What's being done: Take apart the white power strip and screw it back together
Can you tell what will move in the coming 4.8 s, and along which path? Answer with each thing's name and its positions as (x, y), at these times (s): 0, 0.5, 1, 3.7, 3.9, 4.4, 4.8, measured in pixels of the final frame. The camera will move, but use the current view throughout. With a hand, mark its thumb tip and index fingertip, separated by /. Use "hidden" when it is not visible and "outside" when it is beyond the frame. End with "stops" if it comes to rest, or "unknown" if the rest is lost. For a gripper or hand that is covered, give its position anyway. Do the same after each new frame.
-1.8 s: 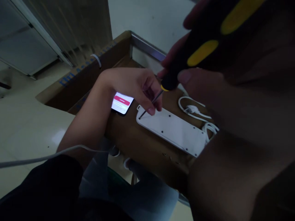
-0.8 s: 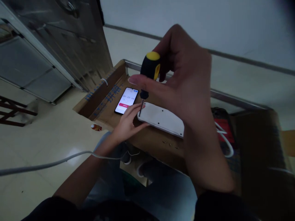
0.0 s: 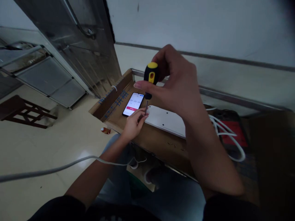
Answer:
right hand: (136, 86)/(149, 72) (136, 84)/(142, 73) (136, 84)/(139, 62) (143, 84)/(140, 61) (138, 86)/(146, 74) (138, 90)/(143, 78) (146, 86)/(141, 63)

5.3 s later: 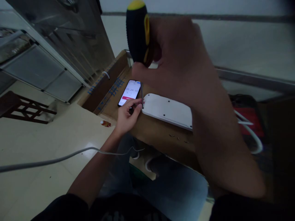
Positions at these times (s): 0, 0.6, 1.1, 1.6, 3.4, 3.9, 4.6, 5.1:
black and yellow screwdriver: (140, 65) (145, 61) (141, 63) hidden hidden hidden (147, 63) (145, 66)
left hand: (142, 105)/(144, 103) (145, 112)/(145, 102) (146, 111)/(146, 103) (144, 107)/(144, 106) stops
right hand: (142, 67)/(144, 59) (147, 62)/(155, 52) (141, 65)/(144, 57) unknown

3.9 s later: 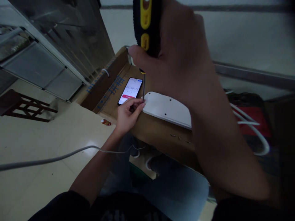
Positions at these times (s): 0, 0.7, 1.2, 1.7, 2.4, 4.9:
black and yellow screwdriver: hidden (147, 59) (146, 61) (144, 60) (149, 69) (166, 77)
white power strip: (169, 109) (172, 110) (172, 111) (171, 110) (176, 113) (170, 110)
left hand: (145, 104)/(145, 103) (145, 106)/(145, 104) (146, 106)/(145, 103) (151, 112)/(146, 97) (154, 120)/(149, 101) (139, 108)/(158, 97)

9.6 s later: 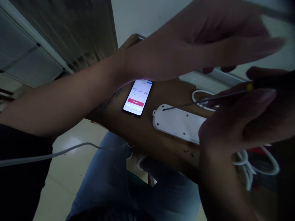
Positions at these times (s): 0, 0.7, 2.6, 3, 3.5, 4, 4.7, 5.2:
black and yellow screwdriver: (254, 86) (231, 82) hidden hidden (216, 50) (217, 48) (256, 37) hidden
left hand: outside/(243, 79) (246, 68)/(240, 74) (198, 87)/(194, 82) (191, 90)/(182, 83) (161, 105)/(164, 104) (159, 110)/(165, 105) (161, 116)/(165, 107) (154, 130)/(173, 110)
right hand: (265, 92)/(248, 67) (216, 92)/(221, 73) unknown

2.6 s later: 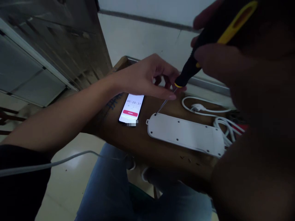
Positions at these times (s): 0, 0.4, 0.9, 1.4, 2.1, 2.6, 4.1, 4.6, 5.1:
black and yellow screwdriver: hidden hidden (182, 73) (182, 71) (206, 64) hidden outside (229, 200) (240, 197)
white power strip: (185, 134) (185, 134) (185, 134) (182, 133) (184, 132) (182, 131) (177, 123) stops
left hand: (176, 100)/(174, 95) (172, 102)/(165, 96) (153, 115)/(156, 114) (151, 120)/(158, 114) (154, 125)/(158, 116) (150, 139)/(166, 117) (150, 125)/(167, 110) (154, 129)/(163, 109) (151, 126)/(162, 111)

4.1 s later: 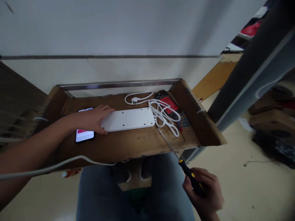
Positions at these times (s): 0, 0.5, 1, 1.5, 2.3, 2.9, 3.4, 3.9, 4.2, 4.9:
black and yellow screwdriver: (183, 166) (178, 149) (175, 142) stops
white power strip: (128, 119) (128, 119) (130, 119) (129, 118) (129, 115) (127, 112) (129, 117) (129, 117) (131, 118) (131, 118)
right hand: (185, 174)/(196, 180) (177, 156)/(186, 157) (172, 142)/(178, 135) (152, 119)/(146, 102) (149, 117)/(146, 109) (149, 114)/(147, 106) (148, 116)/(148, 107) unknown

